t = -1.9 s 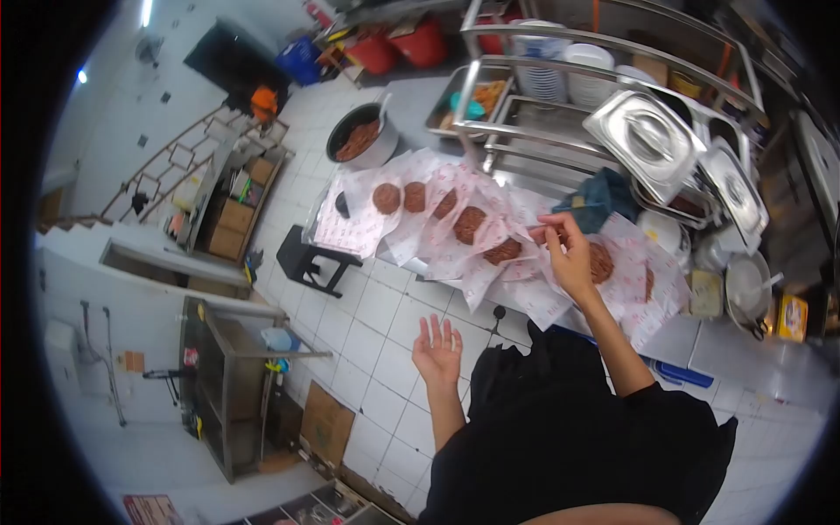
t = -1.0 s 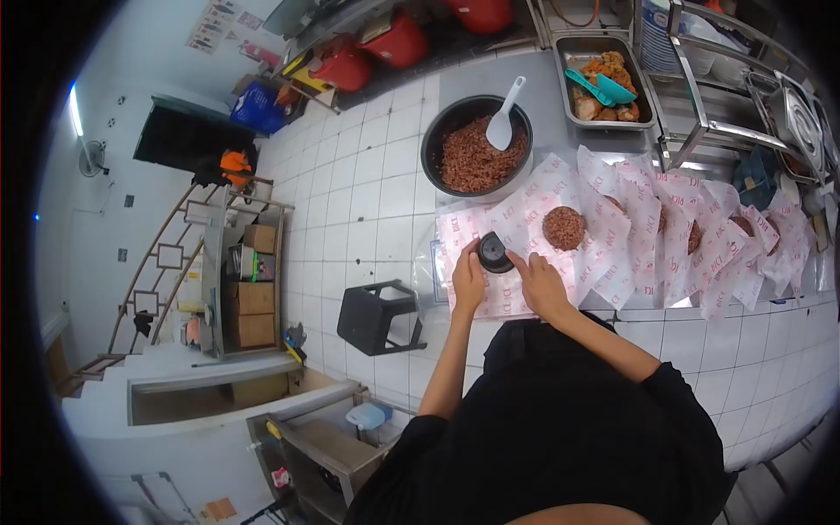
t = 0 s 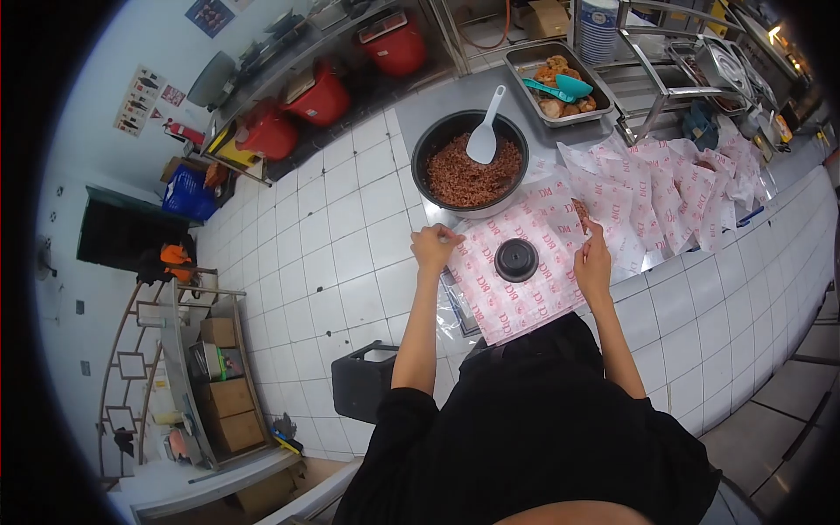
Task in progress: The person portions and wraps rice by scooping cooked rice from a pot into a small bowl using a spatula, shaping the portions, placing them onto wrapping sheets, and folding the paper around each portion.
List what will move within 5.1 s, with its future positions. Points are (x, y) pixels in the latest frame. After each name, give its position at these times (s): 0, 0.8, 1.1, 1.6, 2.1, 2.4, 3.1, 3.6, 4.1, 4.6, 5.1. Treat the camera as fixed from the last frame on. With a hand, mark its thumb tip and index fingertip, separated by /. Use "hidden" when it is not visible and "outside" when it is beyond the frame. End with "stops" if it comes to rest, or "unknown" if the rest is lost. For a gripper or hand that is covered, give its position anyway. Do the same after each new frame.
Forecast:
small black bowl: (516, 260) (515, 259) (515, 259) (515, 259) (514, 209) (552, 150) (563, 131) (557, 131) (560, 98) (470, 233) (279, 314)
black rice pot: (470, 164) (470, 164) (458, 152) (444, 130) stops
pink printed wrapping sheet: (518, 270) (517, 270) (519, 274) (520, 273) (503, 199) (549, 154) (560, 141) stops
left hand: (460, 239)/(448, 240) (485, 248)/(480, 254) (470, 245)/(466, 253) (463, 247)/(463, 246) (427, 251)/(449, 236) (455, 249)/(455, 237) (482, 259)/(474, 244) (471, 145)/(470, 139) (473, 159)/(465, 151) (441, 218)/(467, 207) (259, 319)/(273, 307)
right hand: (584, 249)/(587, 220) (559, 222)/(563, 189) (495, 184)/(490, 145) (501, 233)/(487, 220) (530, 166)/(531, 154) (585, 131)/(589, 118) (474, 80)/(488, 55) (549, 148)/(565, 101) (550, 113)/(571, 71) (494, 201)/(503, 174) (459, 268)/(468, 233)

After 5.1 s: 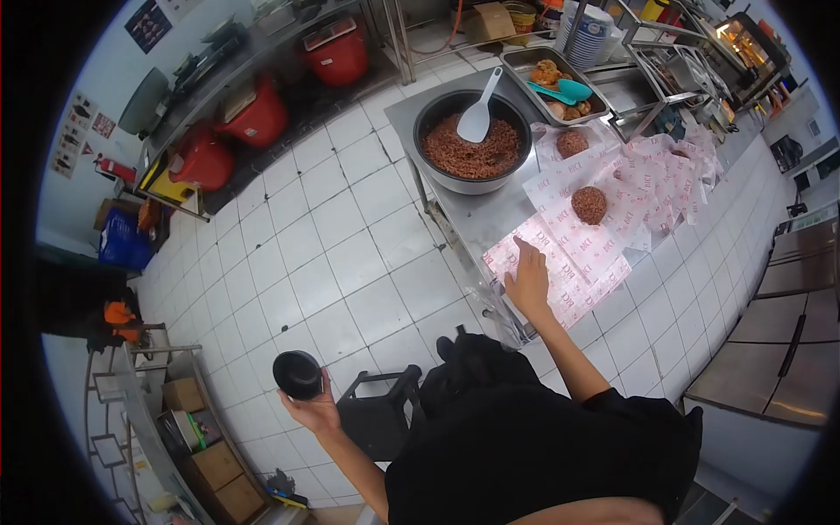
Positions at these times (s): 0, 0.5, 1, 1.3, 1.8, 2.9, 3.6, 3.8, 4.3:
small black bowl: (298, 375) (339, 210) (358, 96) (459, 55) (528, 100) (540, 102) (536, 98) (535, 96) (537, 103)
white rice spatula: (478, 113) (478, 113) (475, 126) (506, 139) (498, 138) (471, 137) (489, 136) (507, 132) (519, 169)
left hand: (276, 389)/(286, 368) (303, 207)/(342, 197) (325, 87)/(357, 93) (438, 39)/(464, 55) (537, 82)/(545, 109) (546, 86)/(555, 112) (539, 82)/(550, 106) (539, 79)/(549, 103) (543, 86)/(552, 110)
right hand: (509, 276)/(520, 239) (540, 123)/(558, 116) (477, 99)/(472, 92) (498, 119)/(485, 113) (496, 111)/(485, 112) (459, 115)/(457, 119) (492, 107)/(484, 111) (504, 100)/(496, 102) (524, 131)/(514, 134)

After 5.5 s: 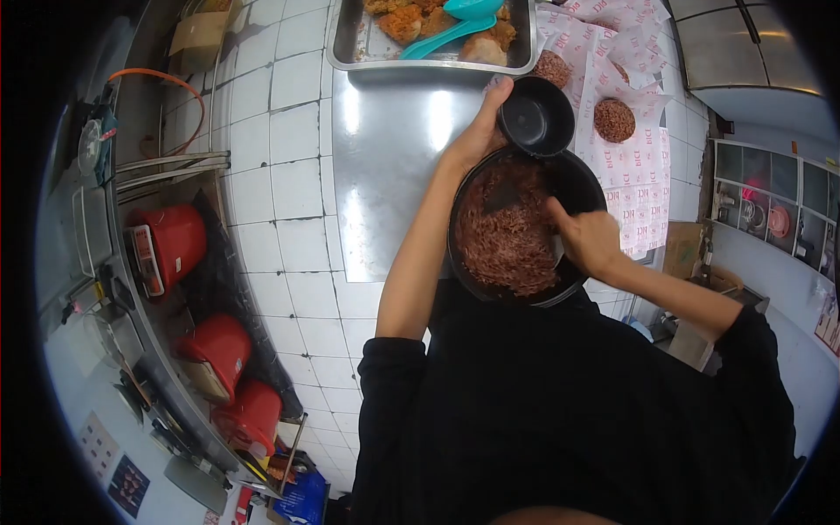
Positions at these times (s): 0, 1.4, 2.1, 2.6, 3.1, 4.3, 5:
small black bowl: (535, 117) (501, 107) (567, 190) (482, 97) (506, 110) (510, 103) (515, 99)
white rice spatula: (562, 241) (540, 234) (590, 235) (540, 161) (541, 232) (505, 213) (501, 185)
left hand: (504, 78)/(534, 92) (450, 64)/(496, 77) (567, 192)/(527, 136) (426, 74)/(474, 73) (461, 81)/(483, 73) (461, 68)/(520, 81) (468, 66)/(520, 79)
right hand: (569, 233)/(550, 198) (566, 256)/(554, 236) (611, 254)/(606, 238) (560, 176)/(550, 160) (566, 249)/(553, 240) (524, 220)/(511, 211) (509, 188)/(507, 182)

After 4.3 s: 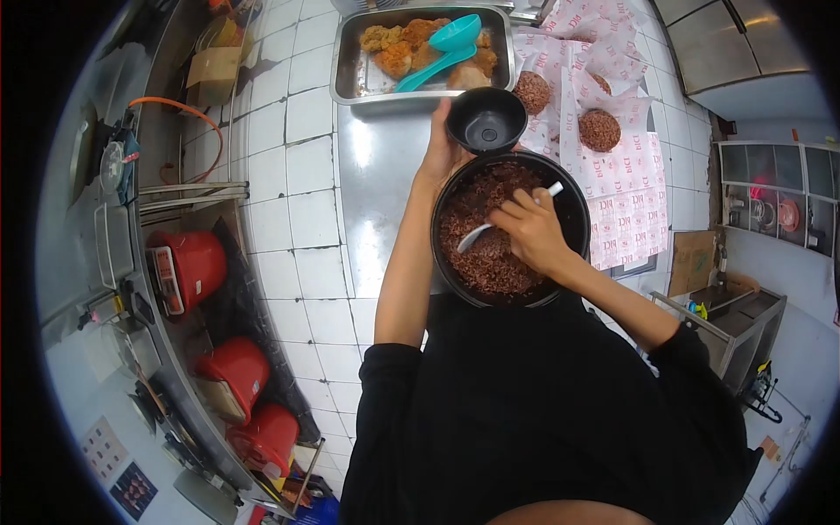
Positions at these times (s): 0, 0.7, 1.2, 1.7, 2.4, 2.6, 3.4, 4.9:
small black bowl: (486, 122) (490, 119) (482, 128) (484, 115) (506, 121) (502, 122) (488, 123) (476, 123)
black rice pot: (511, 230) (510, 227) (530, 226) (527, 225) (526, 226) (522, 226) (522, 226) (529, 224)
white rice spatula: (492, 224) (487, 199) (514, 231) (538, 218) (535, 210) (552, 188) (539, 272) (513, 198)
left hand: (439, 96)/(494, 101) (445, 94)/(495, 100) (435, 103)/(496, 109) (437, 88)/(494, 93) (470, 93)/(519, 103) (463, 95)/(512, 103) (445, 101)/(495, 105) (434, 105)/(486, 104)
right hand: (511, 230)/(497, 222) (495, 202)/(492, 196) (535, 238)/(522, 231) (551, 218)/(549, 207) (540, 211)/(542, 193) (556, 194)/(552, 184) (572, 289)/(544, 276) (538, 221)/(520, 207)

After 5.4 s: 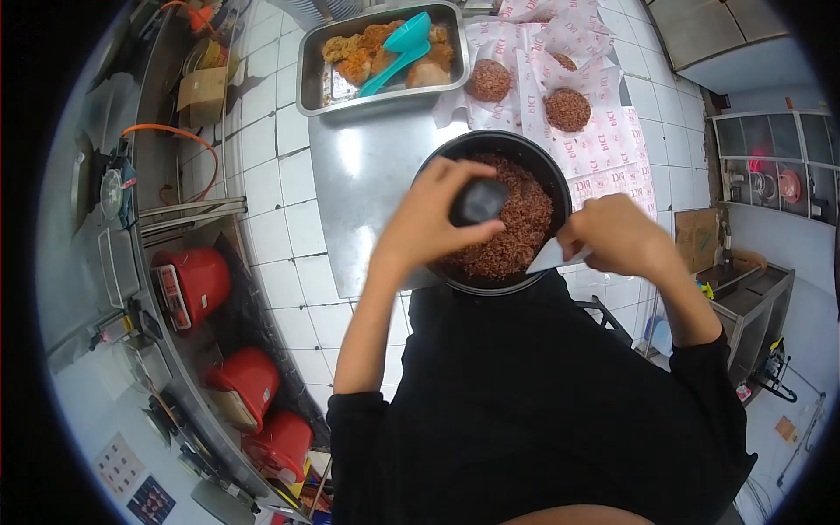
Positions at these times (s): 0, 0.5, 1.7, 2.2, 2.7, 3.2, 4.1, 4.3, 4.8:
small black bowl: (478, 202) (476, 216) (481, 236) (455, 231) (451, 234) (458, 224) (461, 218) (449, 208) (443, 231)
white rice spatula: (554, 251) (541, 243) (520, 237) (484, 250) (501, 230) (493, 201) (487, 211) (481, 208) (519, 183)
round red rice portion: hidden hidden hidden (467, 239) (454, 235) (459, 224) (461, 218) (449, 207) (445, 231)
left hand: (492, 226)/(490, 174) (498, 225)/(469, 194) (504, 248)/(467, 221) (450, 205)/(467, 206) (436, 193)/(472, 196) (427, 193)/(459, 182) (426, 193)/(457, 177) (411, 183)/(444, 168) (424, 185)/(456, 188)
right hand: (590, 251)/(573, 248) (553, 255)/(548, 252) (533, 246)/(525, 216) (498, 252)/(503, 227) (518, 237)/(533, 218) (477, 200)/(498, 183) (487, 210)/(497, 174) (477, 207)/(487, 175) (538, 182)/(539, 172)

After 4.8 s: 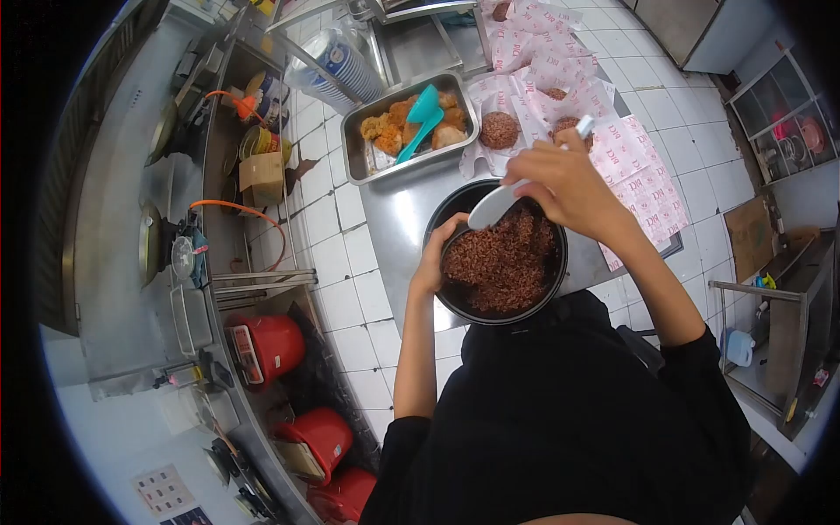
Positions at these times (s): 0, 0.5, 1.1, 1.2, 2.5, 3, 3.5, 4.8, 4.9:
small black bowl: (470, 256) (457, 239) (474, 242) (473, 239) (401, 257) (578, 245) (631, 188) (626, 207) (626, 207)
white rice spatula: (505, 196) (514, 236) (489, 233) (487, 232) (519, 254) (506, 247) stops
pink printed wrapping sheet: (575, 136) (575, 136) (575, 136) (575, 136) (575, 136) (580, 136) (557, 129) (574, 146) (575, 143)
round red rice portion: (471, 256) (456, 241) (470, 244) (468, 241) (405, 255) (595, 236) hidden hidden hidden
left hand: (446, 219)/(476, 220) (425, 213)/(464, 207) (441, 220)/(478, 212) (438, 215)/(475, 207) (375, 249)/(396, 216) (567, 240)/(590, 207) (655, 196)/(641, 161) (592, 184)/(584, 180) (595, 179)/(589, 176)
right hand: (522, 192)/(519, 183) (525, 241)/(526, 225) (483, 231)/(485, 202) (486, 231)/(486, 195) (532, 249)/(514, 222) (600, 159)/(592, 146) (583, 123)/(571, 114) (629, 142)/(629, 135) (621, 128)/(622, 121)

